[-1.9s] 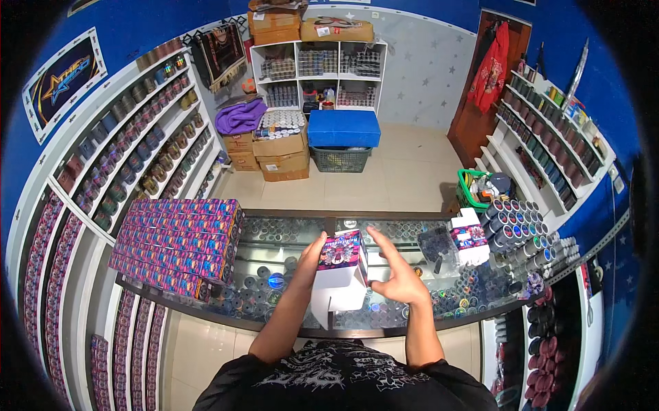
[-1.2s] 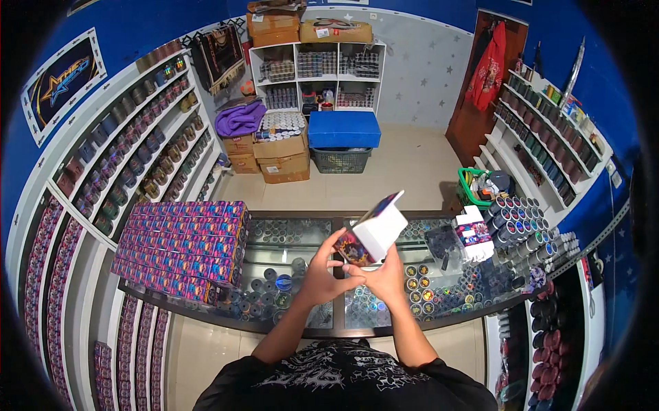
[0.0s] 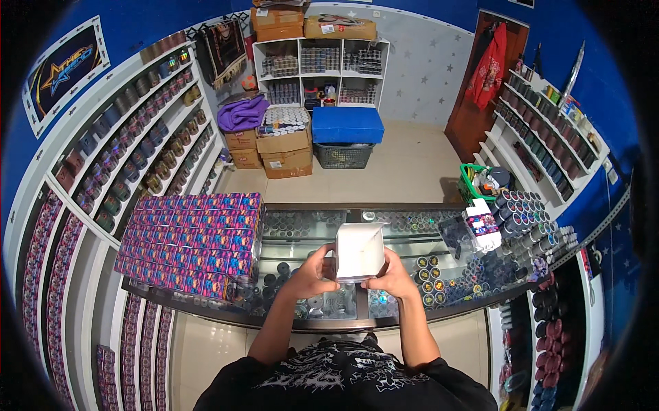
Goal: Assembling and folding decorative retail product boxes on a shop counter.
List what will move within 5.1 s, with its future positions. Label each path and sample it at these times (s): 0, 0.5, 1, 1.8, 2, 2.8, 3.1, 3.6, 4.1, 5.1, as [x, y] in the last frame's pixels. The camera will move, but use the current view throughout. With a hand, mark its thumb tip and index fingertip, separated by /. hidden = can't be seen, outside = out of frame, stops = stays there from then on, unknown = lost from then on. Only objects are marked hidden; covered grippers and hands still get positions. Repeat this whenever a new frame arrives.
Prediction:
small printed product box with white interior: [359, 254] [337, 261] [324, 258] stops
small black strip: hidden hidden hidden [450, 253] [454, 256] [398, 288] [340, 294] [335, 296] [393, 299] [382, 295]
left hand: [340, 286]/[342, 246] [323, 282]/[318, 254] [311, 285]/[298, 252] [387, 278]/[381, 279] [394, 282]/[390, 282] [390, 296]/[390, 288] [344, 297]/[343, 291] [342, 294]/[339, 289] [397, 296]/[396, 290] [386, 289]/[385, 287]
right hand: [364, 285]/[361, 246] [341, 281]/[343, 254] [357, 277]/[361, 252] [448, 261]/[458, 259] [455, 265]/[457, 265] [405, 289]/[404, 285] [413, 286]/[410, 281] [498, 279]/[497, 276] [522, 280]/[530, 279] [517, 283]/[524, 279]

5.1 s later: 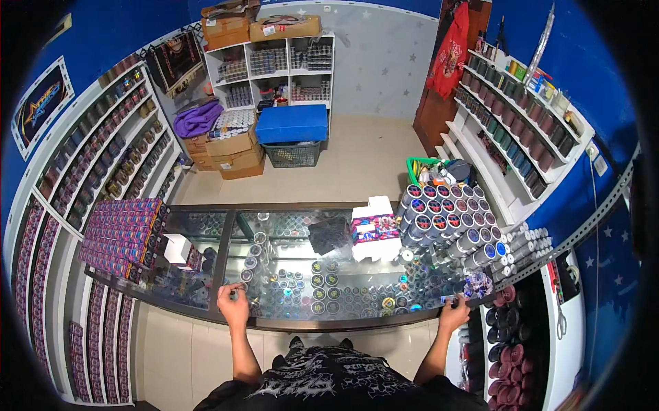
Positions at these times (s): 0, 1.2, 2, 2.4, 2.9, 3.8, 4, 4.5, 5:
small black strip: [234, 294] [261, 286] hidden hidden hidden hidden hidden hidden hidden
narrow holographic sticker: [450, 300] [370, 288] [296, 280] [289, 285] [281, 285] [264, 274] [229, 277] [226, 272] [224, 274]
left hand: [239, 289]/[239, 286] [267, 285]/[270, 279] [294, 283]/[299, 282] [290, 282]/[295, 286] [282, 284]/[284, 286] [257, 278]/[258, 278] [222, 277]/[220, 279] [226, 273]/[220, 273] [236, 279]/[232, 278]
right hand: [446, 301]/[458, 297] [367, 290]/[372, 283] [304, 281]/[307, 273] [295, 286]/[302, 270] [291, 288]/[294, 277] [333, 285]/[334, 277] [411, 287]/[412, 282] [466, 286]/[475, 284] [464, 284]/[476, 279]

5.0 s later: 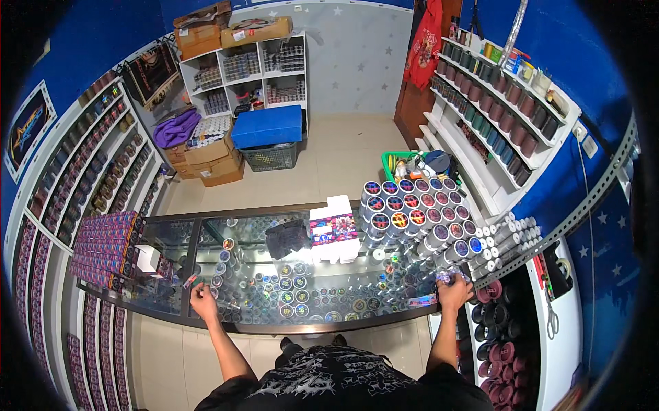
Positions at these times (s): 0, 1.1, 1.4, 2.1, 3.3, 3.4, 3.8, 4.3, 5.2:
purple printed card with white back: hidden hidden hidden [455, 277] [450, 276] [452, 274] [340, 274] [290, 277] [238, 265]
grey thread spool with holographic cap: [457, 252] [457, 252] [457, 252] [457, 252] [457, 252] [457, 252] [457, 252] [457, 252] [440, 237]
left hand: [206, 284]/[202, 284] [193, 279]/[193, 279] [192, 280]/[191, 279] [190, 279]/[188, 277] [191, 277]/[191, 275] [194, 275]/[193, 272] [262, 269]/[264, 263] [283, 278]/[278, 284] [232, 267]/[228, 276]
right hand: [440, 284]/[454, 277] [440, 284]/[451, 276] [438, 284]/[451, 278] [440, 278]/[447, 281] [460, 279]/[463, 277] [458, 279]/[457, 278] [350, 278]/[358, 261] [310, 278]/[315, 257] [432, 241]/[453, 242]

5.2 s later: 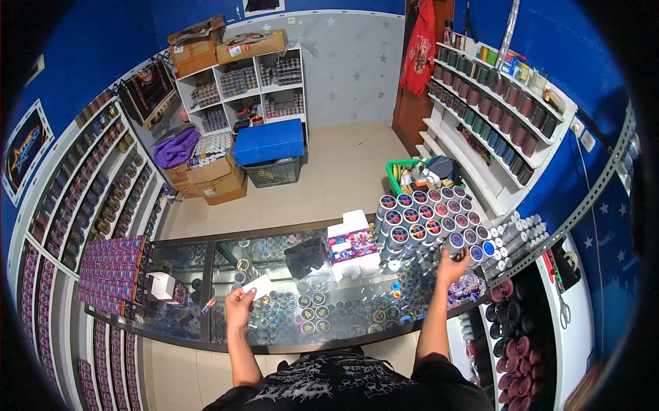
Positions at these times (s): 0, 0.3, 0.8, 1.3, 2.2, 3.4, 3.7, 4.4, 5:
purple printed card with white back: [257, 287] [264, 292] [268, 297] [236, 290] [207, 318] [183, 315] [183, 315] [184, 311] hidden
grey thread spool with holographic cap: [455, 244] [455, 243] [416, 260] [300, 289] [269, 306] [208, 322] [201, 321] [199, 293] [152, 289]
left hand: [252, 289]/[249, 299] [260, 295]/[257, 304] [261, 300]/[259, 308] [230, 291]/[226, 298] [206, 323]/[208, 320] [183, 320]/[180, 311] [185, 323]/[181, 314] [185, 317]/[181, 305] [160, 305]/[158, 288]
right hand: [446, 247]/[465, 246] [443, 245]/[463, 245] [399, 266]/[423, 251] [293, 296]/[320, 275] [271, 314]/[283, 295] [219, 329]/[225, 313] [212, 331]/[215, 313] [209, 301]/[214, 284] [169, 300]/[178, 281]

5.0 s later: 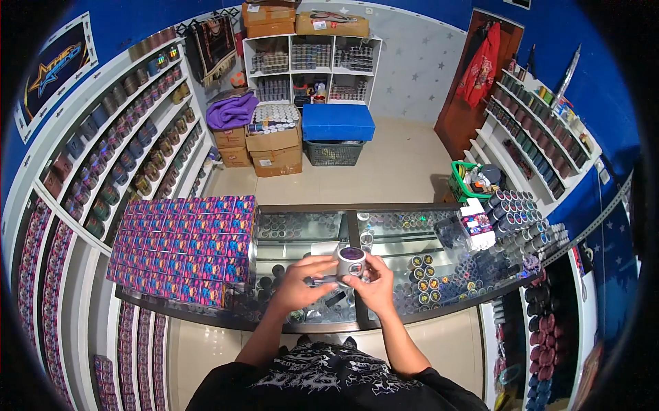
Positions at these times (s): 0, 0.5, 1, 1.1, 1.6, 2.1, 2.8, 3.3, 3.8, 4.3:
grey thread spool with holographic cap: [351, 262] [337, 263] [333, 270] [333, 265] [339, 271] [340, 276] [349, 273] stops
left hand: [331, 283]/[333, 262] [318, 280]/[316, 263] [315, 286]/[309, 269] [316, 287]/[311, 269] [320, 285]/[323, 259] [325, 291]/[324, 263] [335, 295]/[332, 256] [342, 299]/[337, 256] [345, 298]/[341, 253] [345, 294]/[341, 256]
right hand: [346, 275]/[358, 251] [349, 275]/[350, 254] [346, 281]/[350, 261] [349, 278]/[353, 259] [349, 284]/[369, 243] [337, 294]/[352, 257] [351, 280]/[359, 252] [366, 278]/[361, 256] [361, 287]/[368, 253] [363, 286]/[366, 254]

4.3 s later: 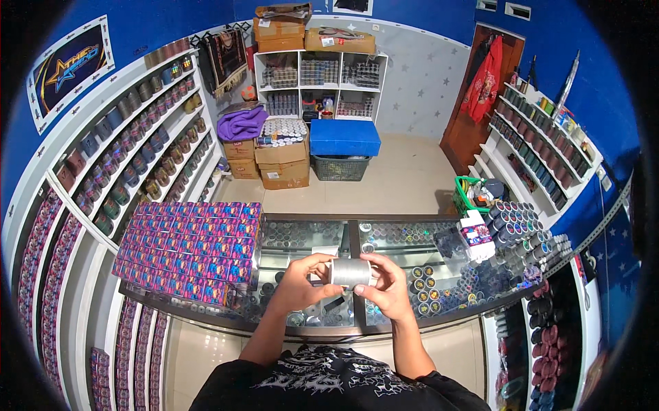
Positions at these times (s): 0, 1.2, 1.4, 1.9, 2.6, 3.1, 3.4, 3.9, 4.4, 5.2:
small printed product box with white interior: [324, 252] hidden hidden hidden [319, 267] [322, 267] [320, 265] [316, 267] [325, 267] [322, 269]
grey thread spool with holographic cap: [350, 272] [357, 261] [356, 259] [342, 255] [332, 269] [335, 259] [331, 264] [327, 268] [327, 278] [325, 274]
left hand: [342, 293]/[340, 257] [346, 282]/[343, 253] [345, 276]/[342, 247] [326, 276]/[327, 249] [309, 277]/[306, 265] [311, 275]/[307, 265] [309, 275]/[303, 265] [313, 280]/[308, 270] [319, 287]/[312, 278] [316, 286]/[304, 271]
right hand: [358, 286]/[363, 255] [370, 268]/[374, 250] [372, 263]/[375, 251] [343, 270]/[350, 236] [330, 281]/[337, 256] [334, 268]/[339, 248] [332, 274]/[336, 252] [328, 278]/[333, 258] [330, 283]/[328, 271] [331, 274]/[325, 269]

